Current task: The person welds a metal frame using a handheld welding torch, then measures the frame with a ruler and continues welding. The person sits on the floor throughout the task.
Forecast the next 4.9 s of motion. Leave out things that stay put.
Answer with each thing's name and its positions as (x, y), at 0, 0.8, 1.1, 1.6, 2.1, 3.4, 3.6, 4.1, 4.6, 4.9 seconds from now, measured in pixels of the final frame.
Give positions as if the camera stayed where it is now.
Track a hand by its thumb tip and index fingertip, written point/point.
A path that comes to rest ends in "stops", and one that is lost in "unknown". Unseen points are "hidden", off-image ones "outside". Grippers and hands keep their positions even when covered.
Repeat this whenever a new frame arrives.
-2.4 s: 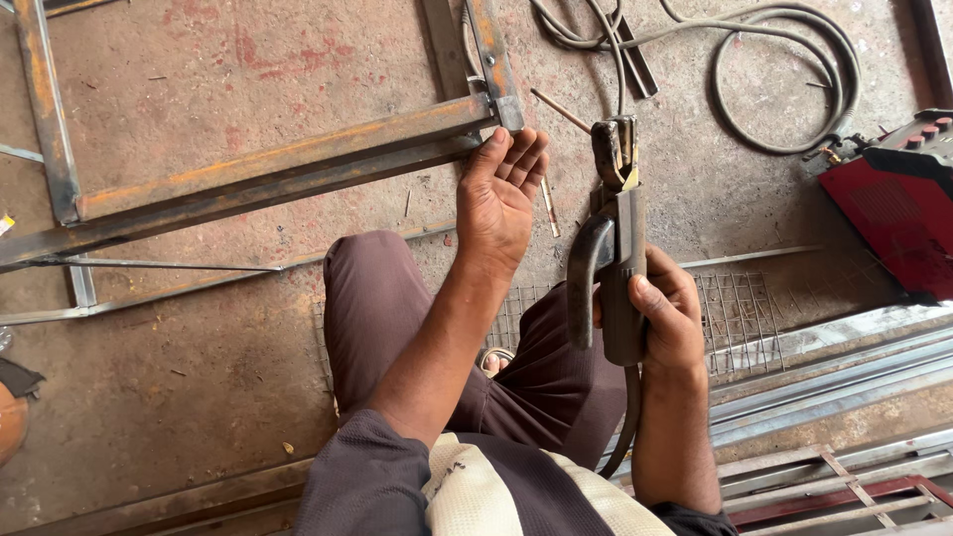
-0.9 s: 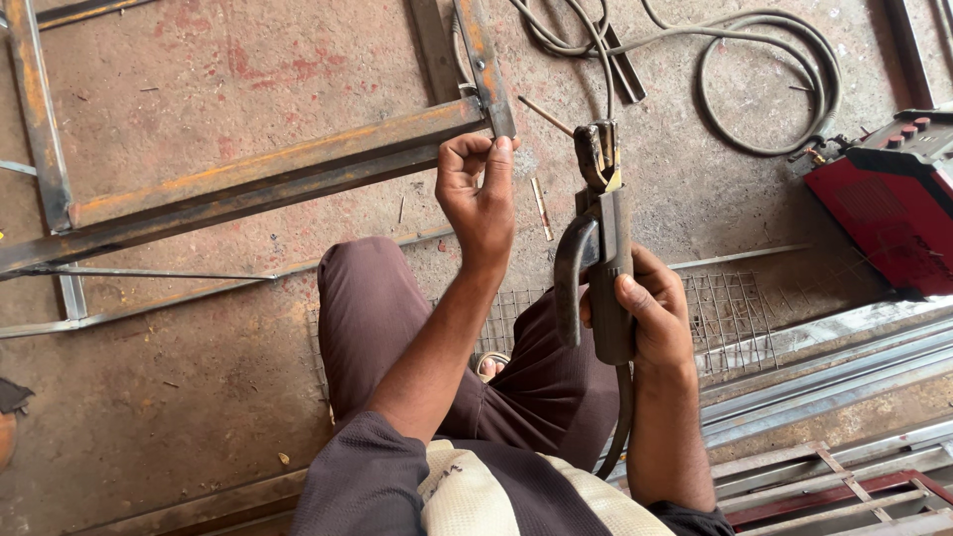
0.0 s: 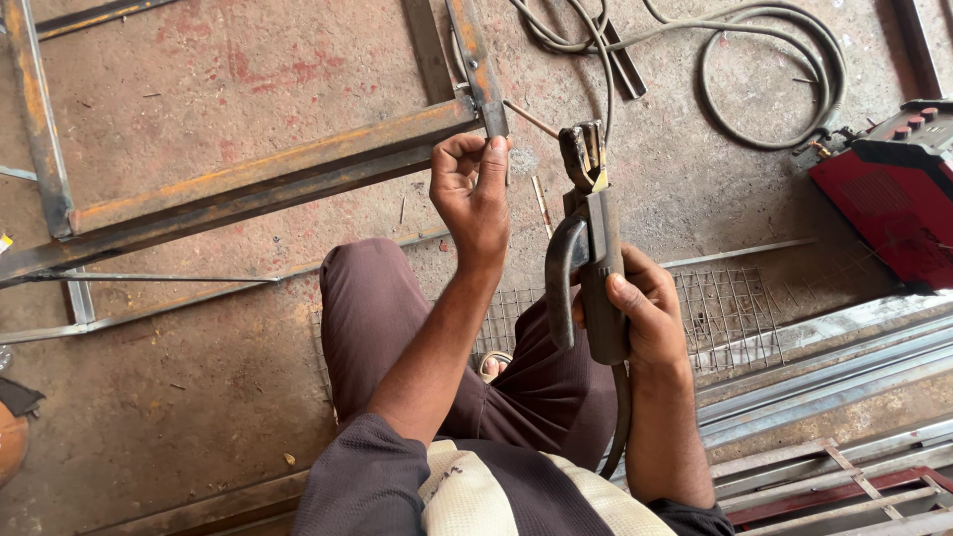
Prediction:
black welding electrode holder: (599, 246) (607, 250) (641, 246) (628, 255) (749, 302) (724, 262) (710, 259) (704, 257) (643, 245) (636, 237)
small flat steel piece: (494, 119) (500, 119) (503, 119) hidden hidden (556, 214) (534, 172) (511, 135) stops
left hand: (498, 145)/(488, 146) (510, 140)/(495, 135) (505, 145)/(495, 149) (494, 156)/(492, 159) (501, 242)/(497, 244) (551, 230)/(560, 202) (536, 190)/(543, 168) (504, 155)/(514, 156) stops
right hand: (616, 280)/(589, 248) (622, 281)/(600, 255) (662, 286)/(644, 241) (646, 298)/(613, 266) (737, 328)/(745, 309) (703, 290)/(722, 264) (690, 290)/(711, 258) (685, 289)/(705, 254) (639, 287)/(646, 239) (632, 282)/(637, 234)

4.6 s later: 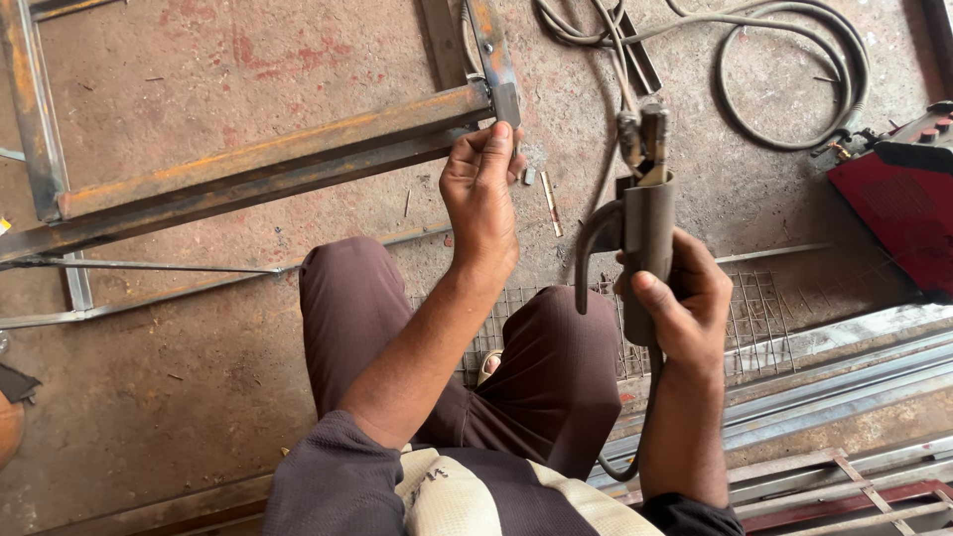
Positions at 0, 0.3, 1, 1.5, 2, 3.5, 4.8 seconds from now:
black welding electrode holder: (646, 231) (640, 222) (635, 234) (637, 235) (625, 240) (637, 238) (618, 225)
left hand: (502, 130)/(509, 138) (502, 132)/(511, 137) (509, 135)/(516, 141) (502, 136)/(506, 142) (503, 134)/(510, 143) (498, 125)/(493, 118) (518, 130)/(512, 119)
right hand: (639, 274)/(650, 225) (631, 269)/(641, 220) (658, 274)/(624, 239) (657, 279)/(622, 245) (648, 284)/(613, 254) (655, 282)/(625, 246) (639, 269)/(609, 234)

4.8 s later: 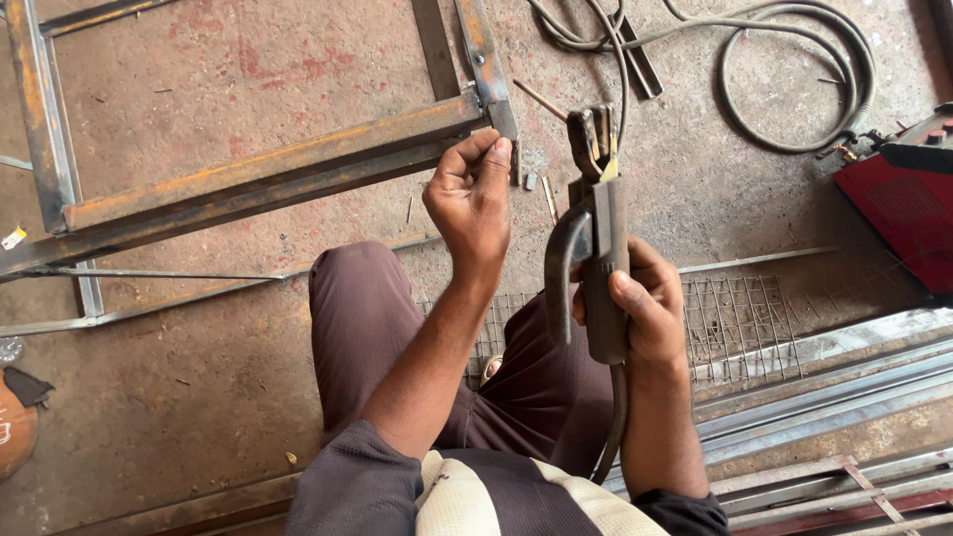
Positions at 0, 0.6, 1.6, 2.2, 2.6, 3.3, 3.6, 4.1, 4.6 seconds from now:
black welding electrode holder: (600, 235) (588, 221) (605, 247) (597, 251) (599, 249) (602, 252) (598, 253) (609, 254) (600, 255)
right hand: (620, 278)/(593, 245) (600, 256)/(581, 223) (627, 289)/(597, 252) (622, 290)/(587, 253) (624, 289)/(590, 248) (623, 290)/(587, 255) (622, 291)/(588, 258) (632, 295)/(598, 259) (624, 294)/(590, 258)

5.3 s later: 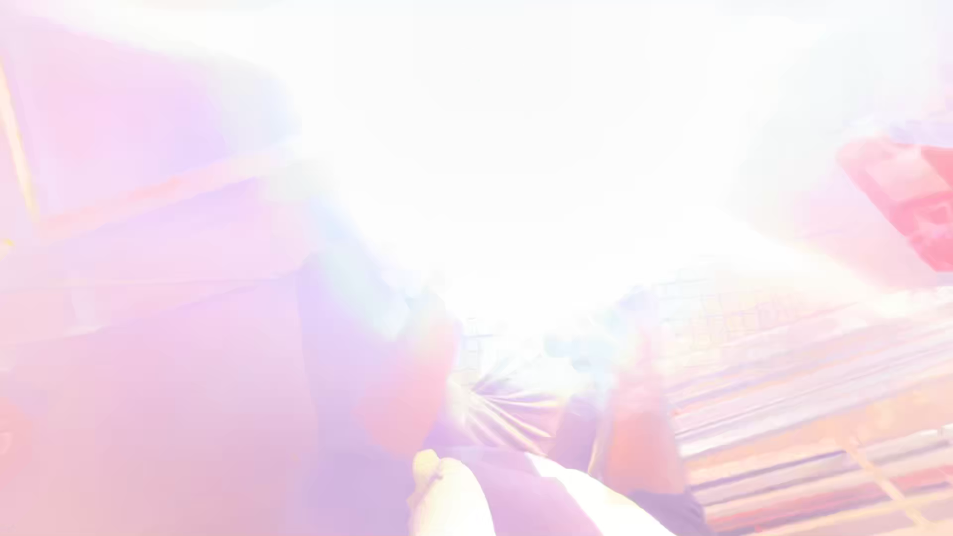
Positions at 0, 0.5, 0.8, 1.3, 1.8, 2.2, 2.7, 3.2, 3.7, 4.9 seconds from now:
black welding electrode holder: (605, 244) (616, 245) (617, 247) (680, 195) (573, 193) (534, 284) (541, 335) (591, 217) (585, 238) (589, 206)
small flat steel piece: hidden (497, 120) (499, 119) (458, 132) stops
left hand: (481, 138)/(477, 131) (494, 144)/(492, 137) (498, 146)/(496, 139) (324, 205)/(317, 195) (323, 199)/(293, 164) (309, 188)/(271, 152) (290, 197)/(264, 150) (278, 184)/(275, 164) (276, 180)/(281, 160) (254, 176)/(264, 158)
right hand: (620, 283)/(589, 247) (635, 290)/(606, 248) (636, 294)/(612, 246) (629, 256)/(665, 217) (531, 198)/(613, 177) (497, 334)/(560, 292) (503, 353)/(561, 349) (574, 212)/(622, 220) (535, 222)/(586, 230) (556, 219)/(634, 206)

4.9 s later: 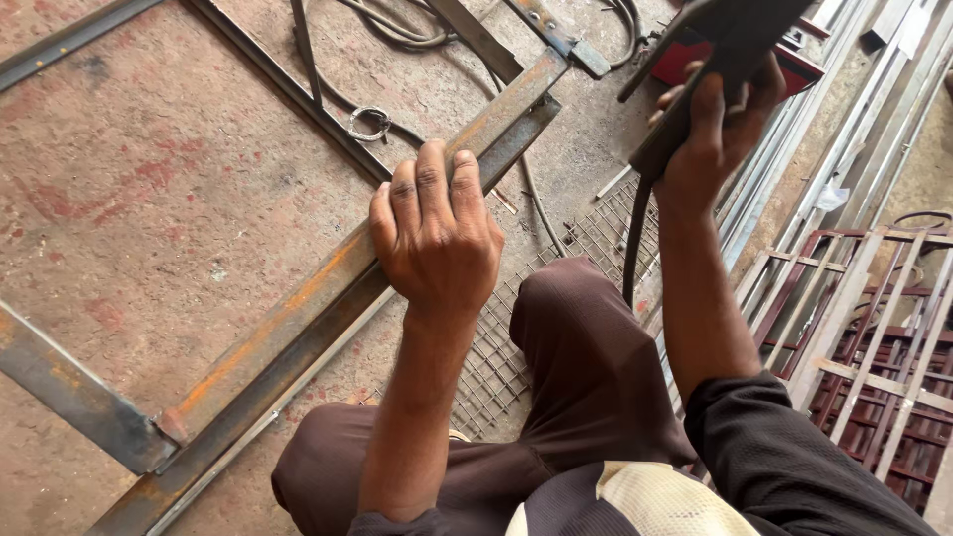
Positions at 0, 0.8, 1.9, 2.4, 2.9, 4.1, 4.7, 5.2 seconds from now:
black welding electrode holder: (722, 63) (751, 25) (695, 164) (622, 215) (612, 219) (635, 189) (702, 106) (654, 136)
left hand: (464, 171)/(457, 154) (460, 171)/(451, 164) (400, 204)/(339, 173) (386, 216)/(340, 181) (392, 218)/(357, 182) (404, 211)/(363, 168) (408, 214)/(364, 183) (407, 264)/(371, 229)
right hand: (711, 81)/(750, 46) (719, 79)/(726, 38) (705, 193)/(714, 130) (641, 249)/(662, 185) (638, 249)/(649, 192) (645, 235)/(662, 174) (704, 138)/(718, 99) (557, 129)/(559, 120)

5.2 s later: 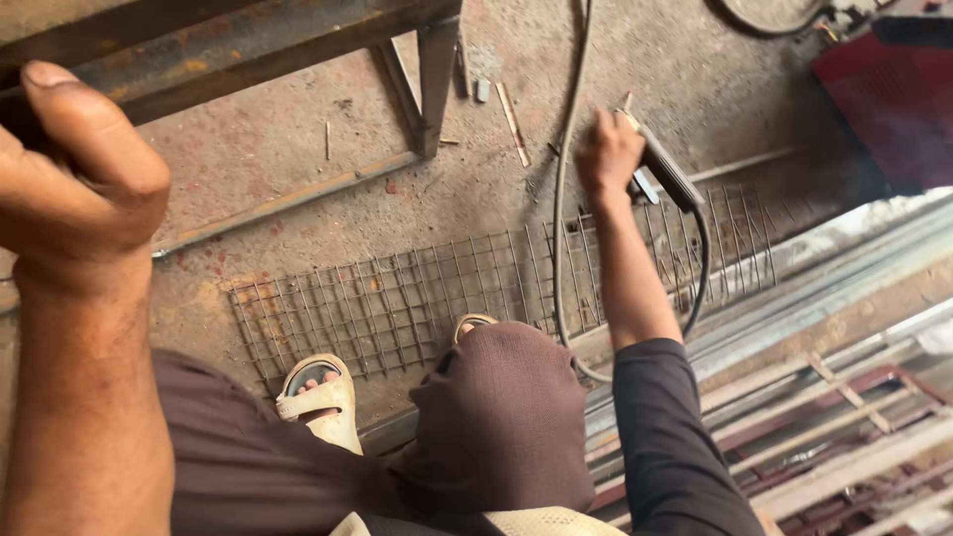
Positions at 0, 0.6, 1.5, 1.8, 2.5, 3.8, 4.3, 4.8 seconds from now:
small grey steel block: (482, 91) (517, 143) (328, 216) (328, 231) (404, 215) (397, 126) stops
left hand: (100, 126)/(65, 57) (201, 106)/(135, 28) (303, 238)/(318, 223) (323, 256)/(338, 244) (372, 260)/(352, 229) (260, 303)/(262, 294) (281, 306)/(269, 307) (273, 306)/(292, 288)
right hand: (587, 122)/(595, 114) (499, 149)/(516, 153) (516, 179)/(525, 166) (643, 162)/(682, 151) (542, 188)/(533, 181) (455, 234)/(455, 226) (546, 221)/(548, 217) (430, 160)/(429, 150)

